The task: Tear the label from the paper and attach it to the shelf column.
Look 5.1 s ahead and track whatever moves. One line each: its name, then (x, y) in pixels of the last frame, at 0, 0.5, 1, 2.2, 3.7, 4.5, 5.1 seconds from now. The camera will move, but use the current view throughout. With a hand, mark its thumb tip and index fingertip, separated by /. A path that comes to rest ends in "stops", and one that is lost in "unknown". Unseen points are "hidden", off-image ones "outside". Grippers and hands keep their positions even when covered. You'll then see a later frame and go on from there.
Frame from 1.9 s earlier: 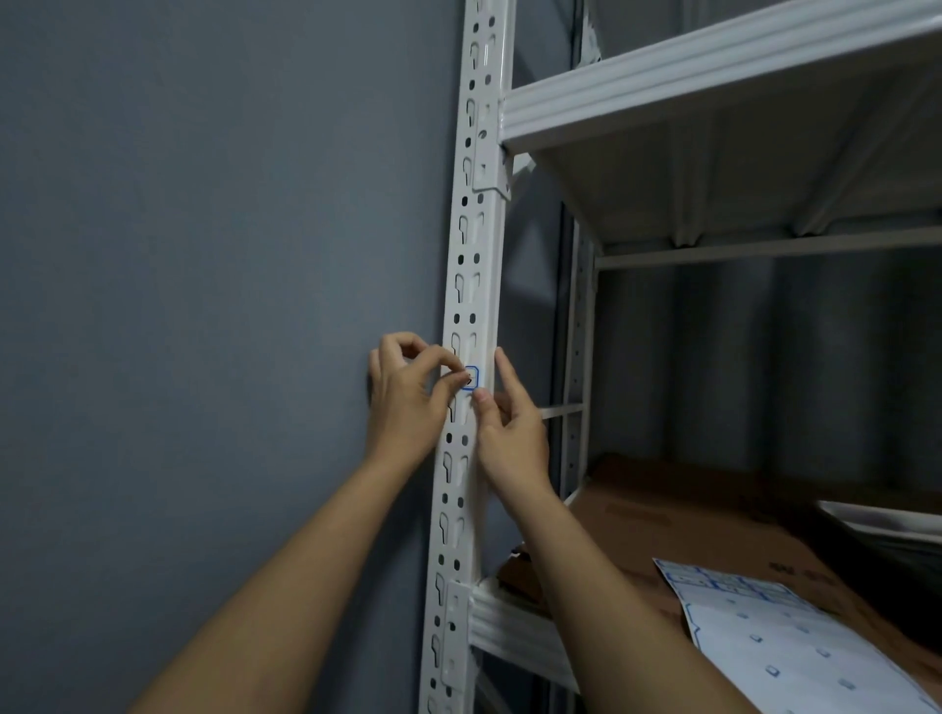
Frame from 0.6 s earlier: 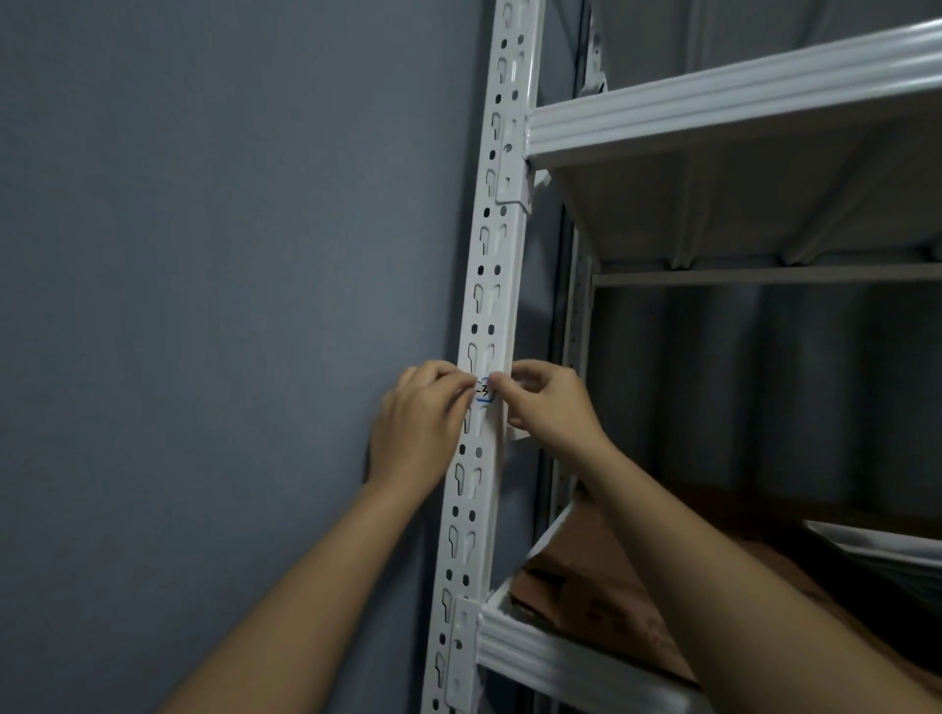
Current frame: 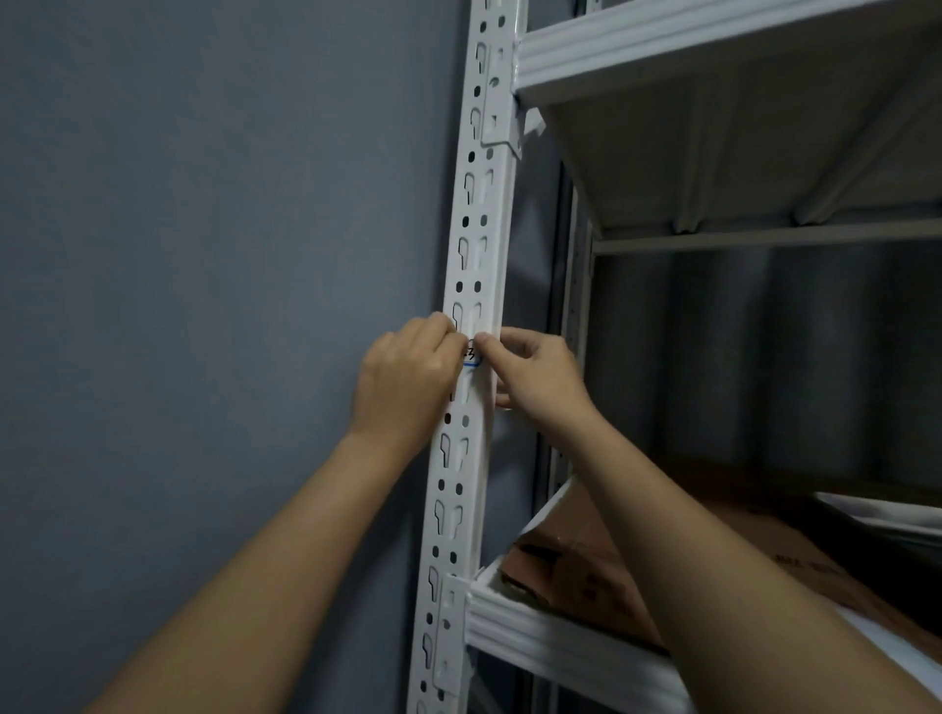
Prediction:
left hand: (440, 348)/(444, 353) (446, 333)/(442, 349) (457, 345)/(453, 341) (443, 342)/(451, 336) (468, 354)/(451, 352) (436, 325)/(440, 328) (455, 341)/(434, 310)
right hand: (474, 332)/(464, 341) (476, 332)/(466, 337) (474, 332)/(465, 337) (479, 334)/(462, 339) (479, 341)/(477, 334) (485, 349)/(491, 319) (456, 327)/(451, 309)

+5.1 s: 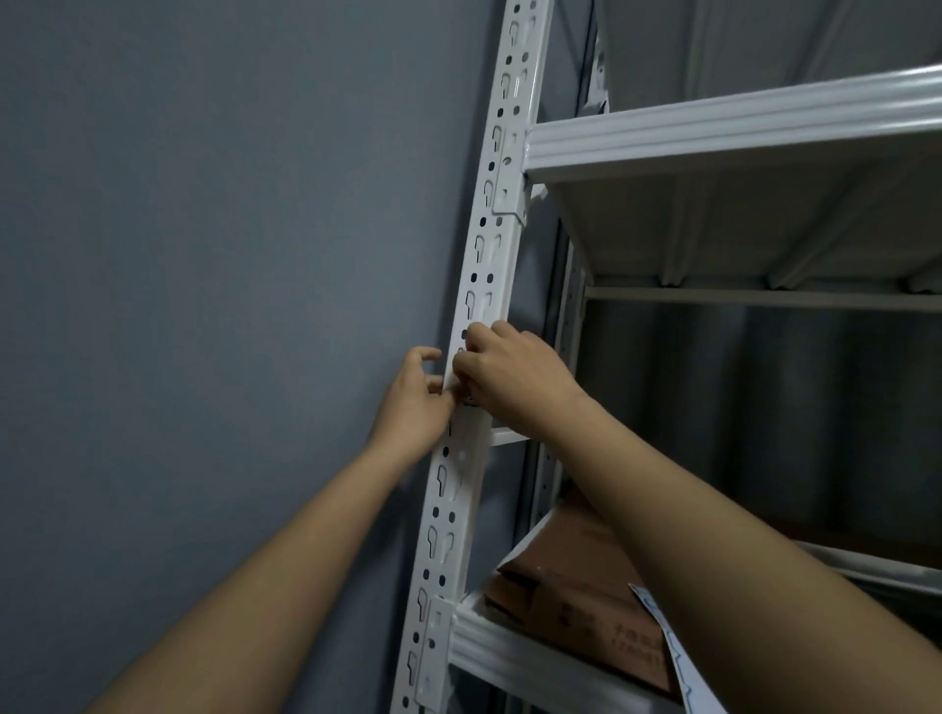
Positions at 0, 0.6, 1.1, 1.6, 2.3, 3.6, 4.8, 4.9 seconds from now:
tiny torn label scrap: hidden hidden hidden hidden hidden (496, 410) (525, 445) (526, 461)
left hand: (457, 382)/(440, 352) (464, 379)/(441, 358) (458, 398)/(453, 378) (465, 410)/(473, 412) (442, 397)/(460, 396) (489, 404)/(495, 397) (516, 441)/(531, 438) (516, 455)/(530, 453)
right hand: (460, 372)/(456, 354) (495, 386)/(483, 374) (521, 403)/(513, 401) (495, 414)/(489, 401) (483, 369)/(459, 355) (505, 405)/(497, 404) (533, 446)/(527, 440) (534, 460)/(531, 457)

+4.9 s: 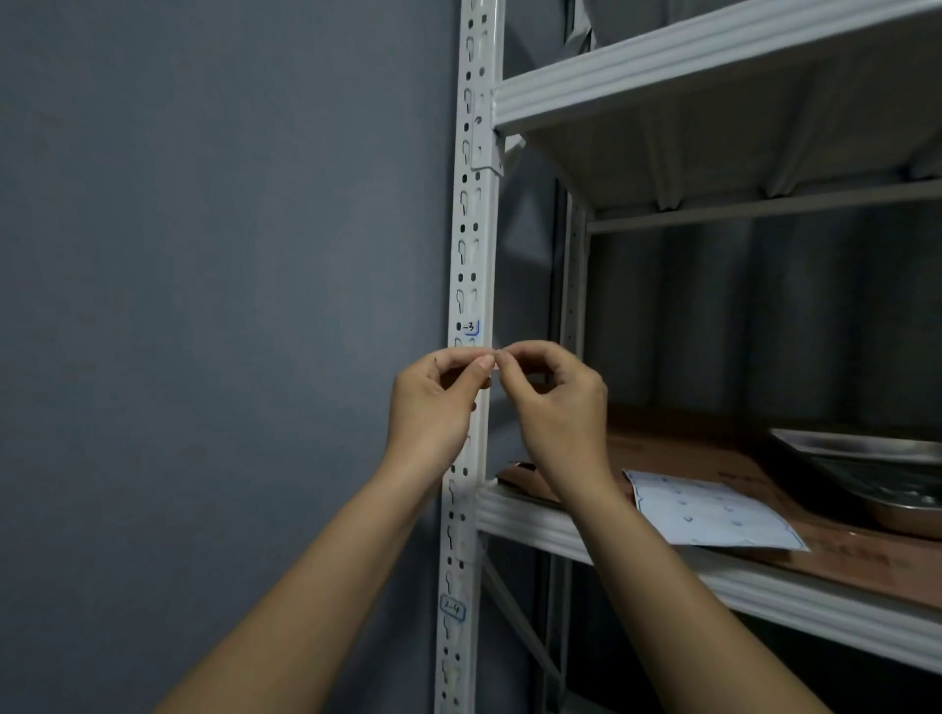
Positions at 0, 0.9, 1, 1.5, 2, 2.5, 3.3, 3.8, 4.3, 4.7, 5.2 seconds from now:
tiny torn label scrap: (495, 356) (495, 386) (498, 389) (501, 385) (525, 390) (691, 404) hidden hidden hidden hidden hidden
left hand: (488, 354)/(497, 350) (492, 372)/(503, 384) (494, 376)/(503, 386) (498, 376)/(510, 385) (522, 381)/(534, 390) (684, 398)/(708, 406) (799, 408)/(823, 420) (664, 381)/(685, 362) (455, 351)/(448, 340) (459, 325)/(453, 308) (466, 323)/(465, 318)
right hand: (500, 355)/(496, 352) (504, 385)/(497, 381) (510, 387)/(502, 383) (508, 383)/(505, 382) (533, 390)/(524, 382) (706, 407)/(697, 404) (889, 457)/(904, 472) (741, 396)/(734, 389) (494, 343)/(494, 331) (483, 322)/(484, 291) (480, 322)/(486, 293)

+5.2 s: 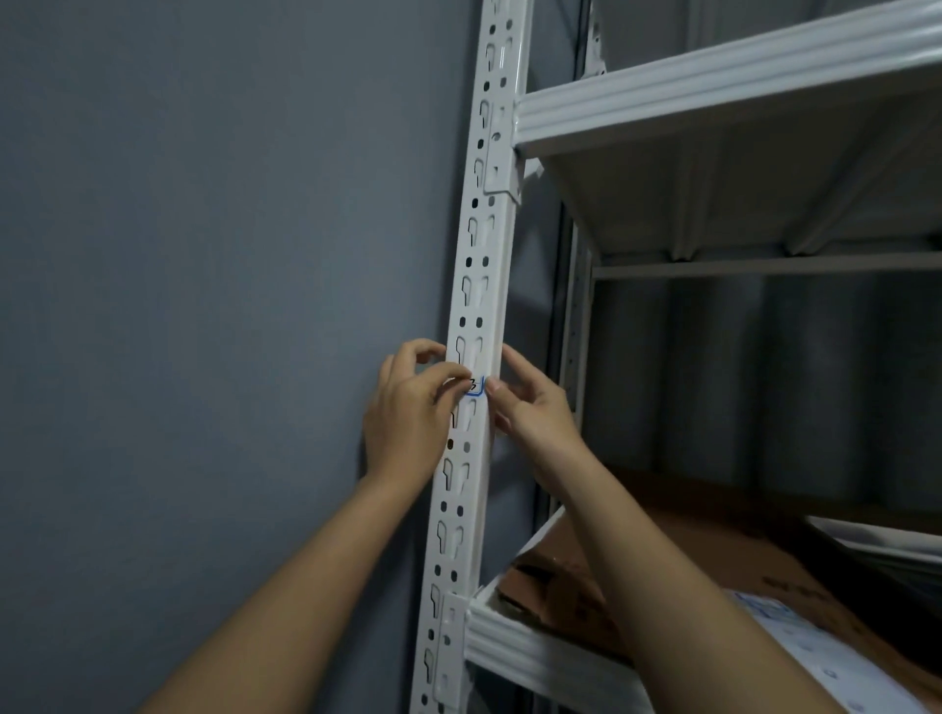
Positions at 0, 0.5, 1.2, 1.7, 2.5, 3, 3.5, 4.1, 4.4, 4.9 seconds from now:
left hand: (466, 380)/(465, 373) (461, 377)/(460, 381) (461, 378)/(463, 380) (463, 380)/(458, 390) (463, 380)/(459, 384) (456, 381)/(457, 384) (447, 382)/(451, 387) (459, 381)/(459, 383) (458, 384)/(451, 381) (456, 397)/(447, 396)

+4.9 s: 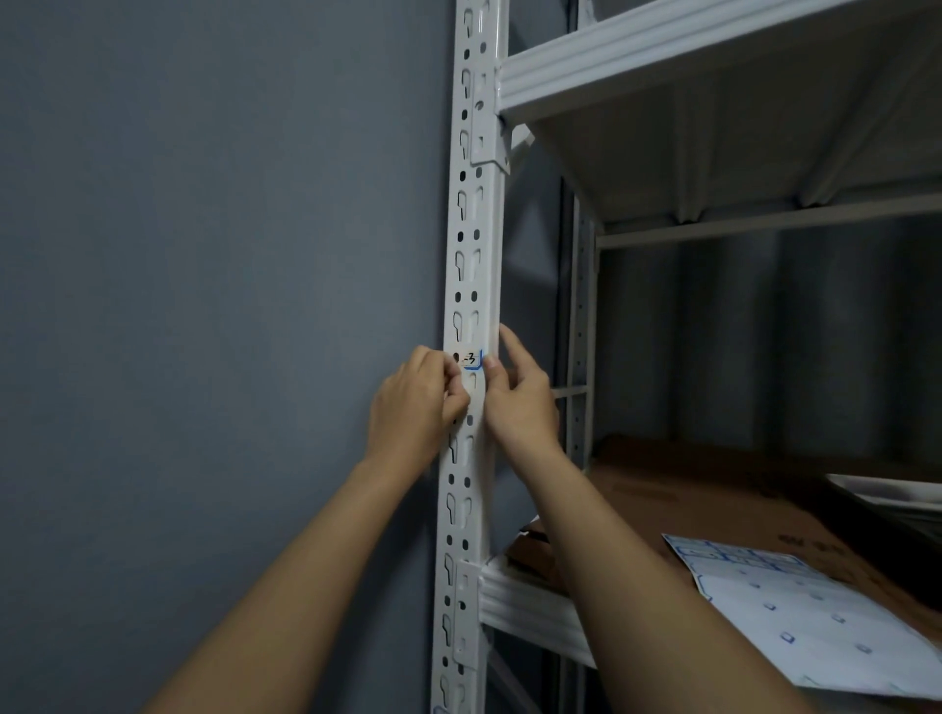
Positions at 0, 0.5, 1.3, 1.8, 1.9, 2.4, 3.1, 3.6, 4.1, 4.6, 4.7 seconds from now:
tiny torn label scrap: hidden (446, 378) (475, 373) (597, 396) (631, 400) (815, 410) hidden hidden hidden hidden hidden
left hand: (456, 372)/(448, 371) (434, 379)/(445, 378) (469, 376)/(480, 372) (585, 401)/(603, 390) (620, 406)/(636, 388) (797, 435)/(810, 397) outside/(917, 500) (832, 461)/(842, 478) (474, 376)/(469, 349) (467, 359)/(464, 339) (467, 360)/(469, 340)
right hand: (483, 355)/(494, 323) (486, 364)/(496, 327) (481, 376)/(476, 373) (598, 398)/(588, 398) (636, 400)/(626, 401) (810, 417)/(798, 411) outside (914, 479)/(893, 462) (537, 388)/(540, 392) (480, 356)/(492, 321) (486, 357)/(494, 319)

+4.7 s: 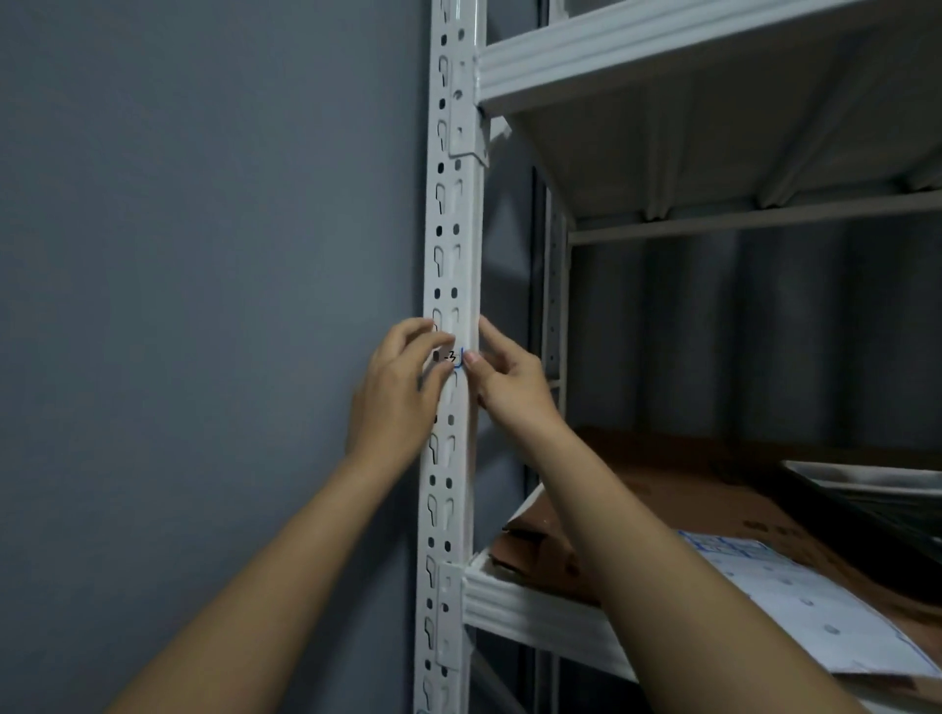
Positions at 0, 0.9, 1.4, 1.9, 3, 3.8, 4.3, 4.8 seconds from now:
left hand: (448, 359)/(449, 337) (449, 355)/(442, 355) (448, 355)/(450, 353) (448, 359)/(448, 354) (445, 355)/(444, 353) (445, 359)/(439, 353) (442, 360)/(447, 354) (448, 356)/(444, 346)

